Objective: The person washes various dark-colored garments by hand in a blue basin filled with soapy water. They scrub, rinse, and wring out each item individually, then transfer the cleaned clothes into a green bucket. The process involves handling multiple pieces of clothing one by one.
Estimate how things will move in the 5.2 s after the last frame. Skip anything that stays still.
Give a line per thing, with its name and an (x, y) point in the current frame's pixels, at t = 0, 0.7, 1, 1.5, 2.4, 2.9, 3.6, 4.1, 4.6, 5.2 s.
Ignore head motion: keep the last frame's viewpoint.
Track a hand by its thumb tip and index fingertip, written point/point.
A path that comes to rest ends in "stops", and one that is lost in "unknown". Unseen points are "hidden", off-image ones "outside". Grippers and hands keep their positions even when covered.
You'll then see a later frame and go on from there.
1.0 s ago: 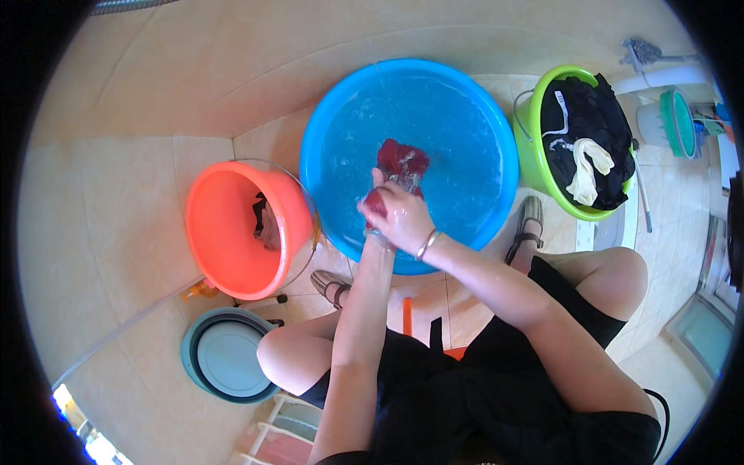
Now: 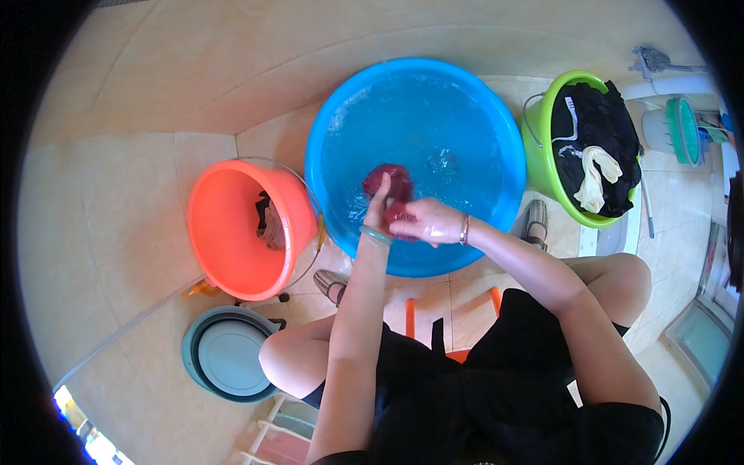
dark red garment: (391, 192) (429, 210) (412, 206) (405, 189) (426, 204) (388, 210) (411, 243) (419, 193) (416, 188) (282, 239)
left hand: (384, 177)/(407, 181) (411, 203)/(429, 199) (402, 209)/(423, 199) (397, 186)/(422, 186) (414, 191)/(433, 199) (377, 192)/(414, 201) (448, 252)/(436, 263) (415, 216)/(402, 202) (402, 184)/(398, 177) (257, 225)/(271, 206)
right hand: (393, 229)/(411, 233) (439, 160)/(415, 170) (412, 189)/(407, 179) (435, 170)/(422, 134) (389, 162)/(400, 163) (428, 181)/(403, 138) (434, 236)/(400, 238) (423, 203)/(422, 185) (406, 223)/(411, 205) (292, 212)/(293, 190)

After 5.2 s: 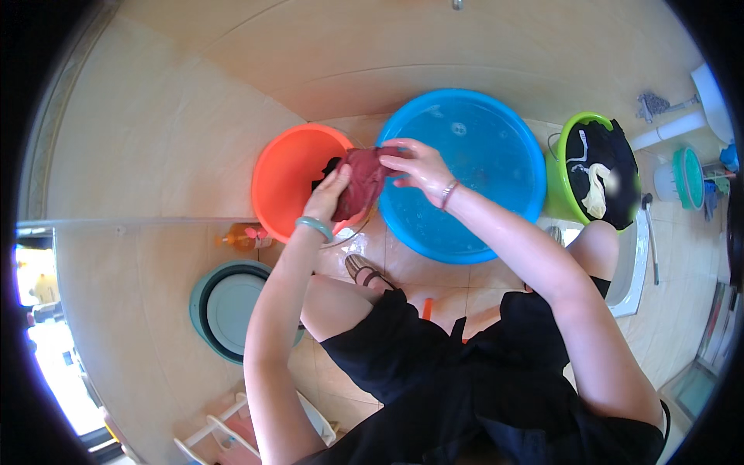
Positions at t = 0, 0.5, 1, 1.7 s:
dark red garment: (362, 181) (303, 194) (317, 205) (317, 205)
left hand: (345, 165)/(354, 162) (266, 175)/(282, 176) (355, 45)/(394, 44) (373, 83)/(405, 74)
right hand: (383, 157)/(383, 146) (352, 145)/(344, 151) outside (517, 55)/(478, 53)

